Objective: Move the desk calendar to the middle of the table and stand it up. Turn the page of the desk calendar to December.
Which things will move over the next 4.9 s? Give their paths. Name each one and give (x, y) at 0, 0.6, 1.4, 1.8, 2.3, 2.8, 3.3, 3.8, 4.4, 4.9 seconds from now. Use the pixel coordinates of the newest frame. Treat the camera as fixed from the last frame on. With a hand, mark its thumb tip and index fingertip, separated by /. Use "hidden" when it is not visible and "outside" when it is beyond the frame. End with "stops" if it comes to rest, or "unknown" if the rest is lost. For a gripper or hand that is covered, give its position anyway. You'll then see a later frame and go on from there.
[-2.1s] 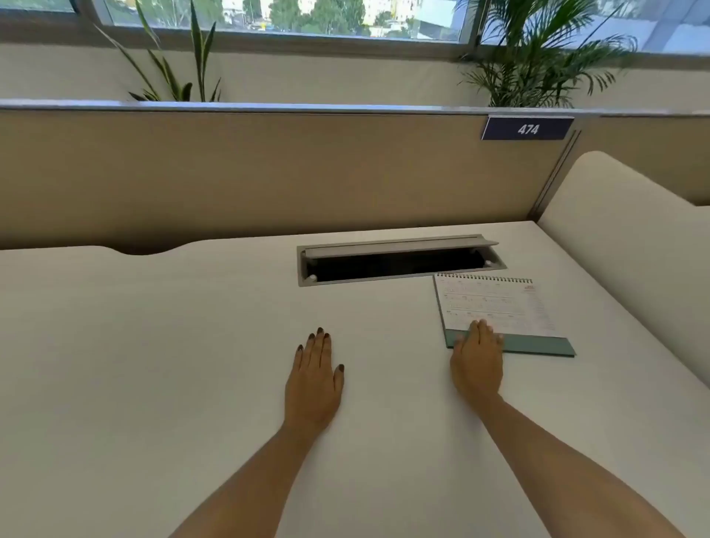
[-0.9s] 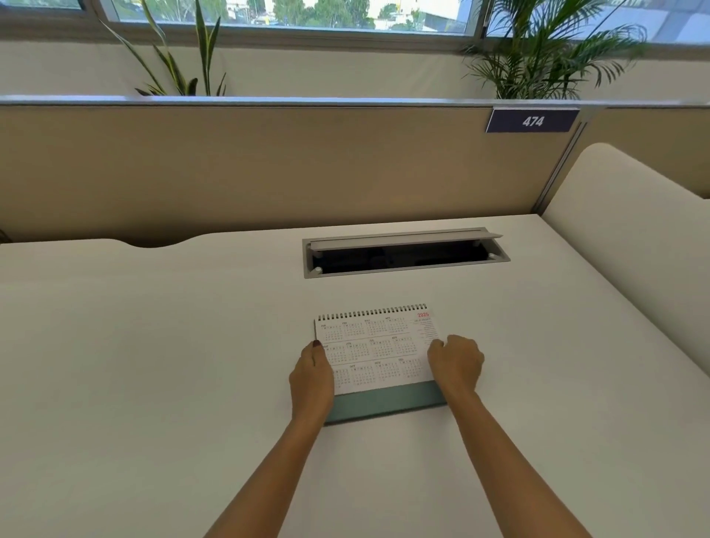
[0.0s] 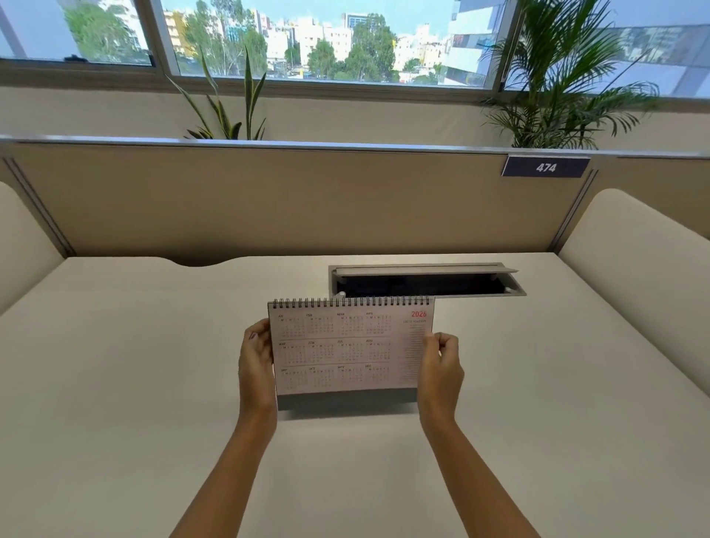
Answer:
spiral-bound desk calendar: (351, 353) (346, 360) (347, 367) (343, 364) (342, 363) (346, 362) (347, 360) (346, 363) (349, 367) (342, 364)
left hand: (259, 333)/(279, 321) (251, 349)/(273, 334) (250, 348)/(273, 334) (243, 348)/(271, 335) stops
right hand: (432, 335)/(425, 342) (414, 373)/(422, 372) (427, 385)/(400, 391) (404, 337)/(395, 321) (376, 321)/(380, 312) (446, 344)/(461, 334) (410, 382)/(422, 376) (413, 389)/(423, 391) (441, 377)/(409, 381) (394, 320)/(393, 297)

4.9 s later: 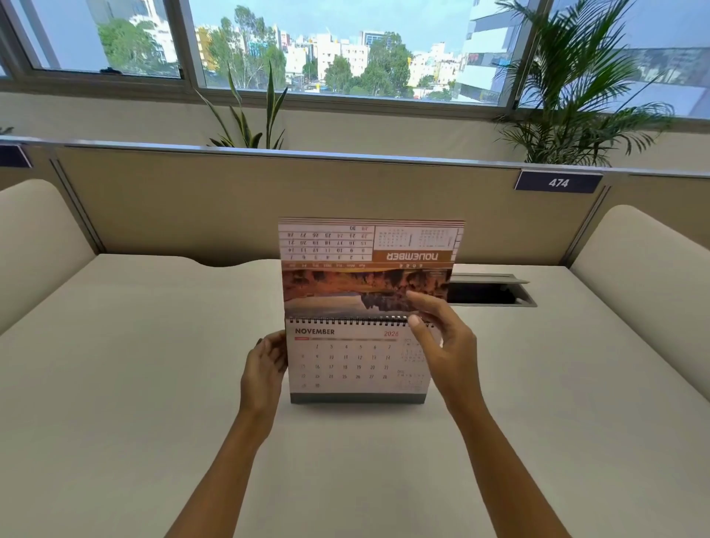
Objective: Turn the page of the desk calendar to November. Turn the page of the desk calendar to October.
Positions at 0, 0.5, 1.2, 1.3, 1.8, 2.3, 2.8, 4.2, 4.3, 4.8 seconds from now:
right hand: (410, 319)/(410, 297) (392, 318)/(390, 316) (430, 382)/(434, 378) (424, 384)/(432, 383) (431, 390)/(435, 393) (429, 348)/(418, 333) (388, 325)/(388, 313) (433, 391)/(437, 383) (427, 386)/(434, 386) (432, 393)/(436, 393)

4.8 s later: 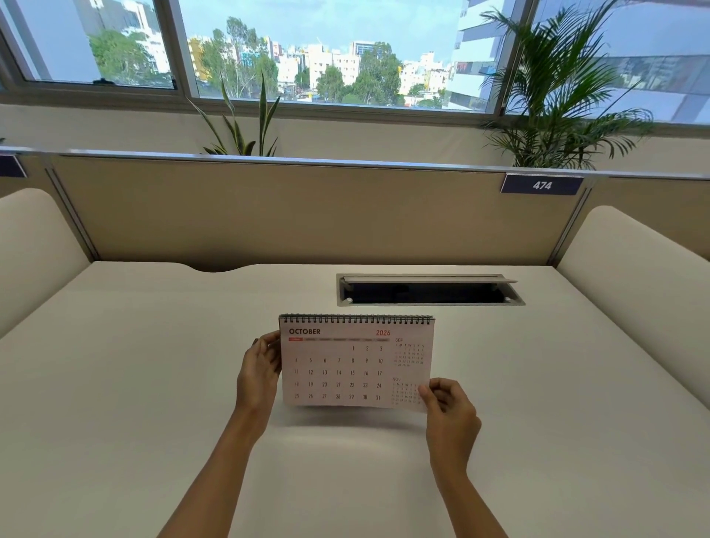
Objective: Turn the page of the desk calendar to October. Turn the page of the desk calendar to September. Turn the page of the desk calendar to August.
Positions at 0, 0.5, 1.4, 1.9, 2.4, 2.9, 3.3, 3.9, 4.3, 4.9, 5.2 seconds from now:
right hand: (423, 387)/(426, 387) (421, 388)/(404, 383) (373, 327)/(371, 314) (370, 337)/(368, 320) (387, 344)/(379, 310) (422, 388)/(438, 373) (420, 381)/(429, 385) (423, 387)/(430, 395) (431, 384)/(435, 391) (417, 339)/(418, 330) (397, 322)/(397, 310)

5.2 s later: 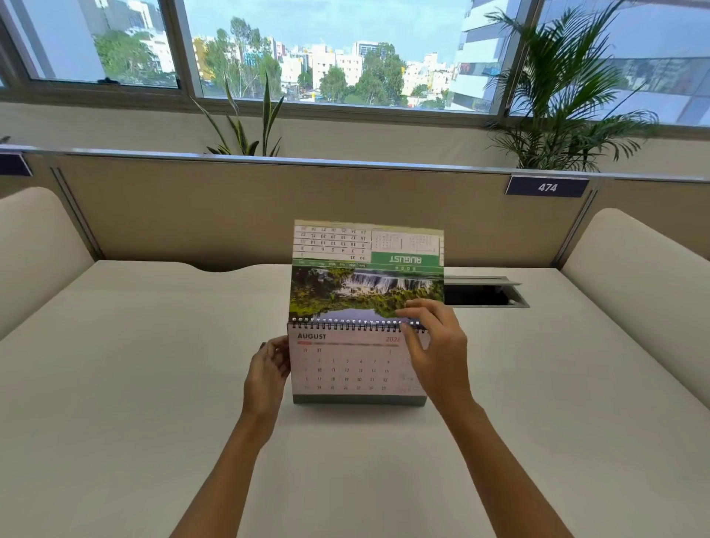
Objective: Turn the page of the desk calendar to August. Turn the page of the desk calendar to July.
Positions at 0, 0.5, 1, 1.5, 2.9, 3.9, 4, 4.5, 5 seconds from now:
right hand: (402, 325)/(402, 313) (388, 338)/(394, 322) (438, 375)/(452, 359) (428, 381)/(439, 379) (427, 342)/(408, 325) (410, 331)/(422, 311) (434, 340)/(452, 327) (430, 378)/(437, 382) (435, 388)/(440, 391)

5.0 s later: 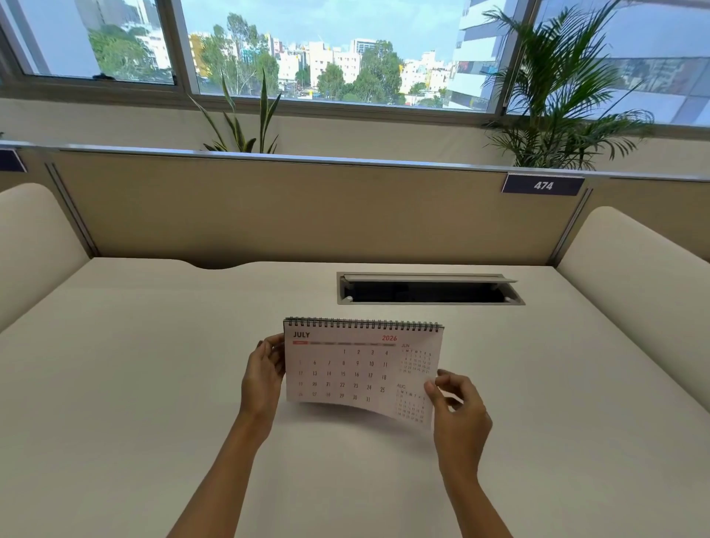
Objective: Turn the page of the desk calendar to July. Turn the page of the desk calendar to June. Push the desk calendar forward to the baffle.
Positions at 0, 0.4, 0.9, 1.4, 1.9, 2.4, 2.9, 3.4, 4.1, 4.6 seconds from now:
spiral-bound desk calendar: (362, 362) (363, 364) (358, 359) (360, 360) (360, 359) (361, 360) (361, 362) (338, 342) (285, 261) (283, 259)
left hand: (266, 343)/(292, 335) (269, 343)/(296, 339) (267, 343)/(292, 335) (266, 345)/(291, 337) (266, 345)/(291, 336) (266, 344)/(291, 335) (274, 357)/(299, 349) (259, 342)/(281, 330) (225, 263)/(241, 257) (228, 258)/(241, 252)
right hand: (431, 383)/(436, 386) (451, 372)/(418, 369) (408, 325)/(407, 305) (380, 335)/(381, 320) (440, 328)/(453, 318) (444, 350)/(421, 353) (439, 360)/(415, 362) (408, 342)/(387, 347) (344, 262)/(329, 274) (335, 259)/(321, 272)

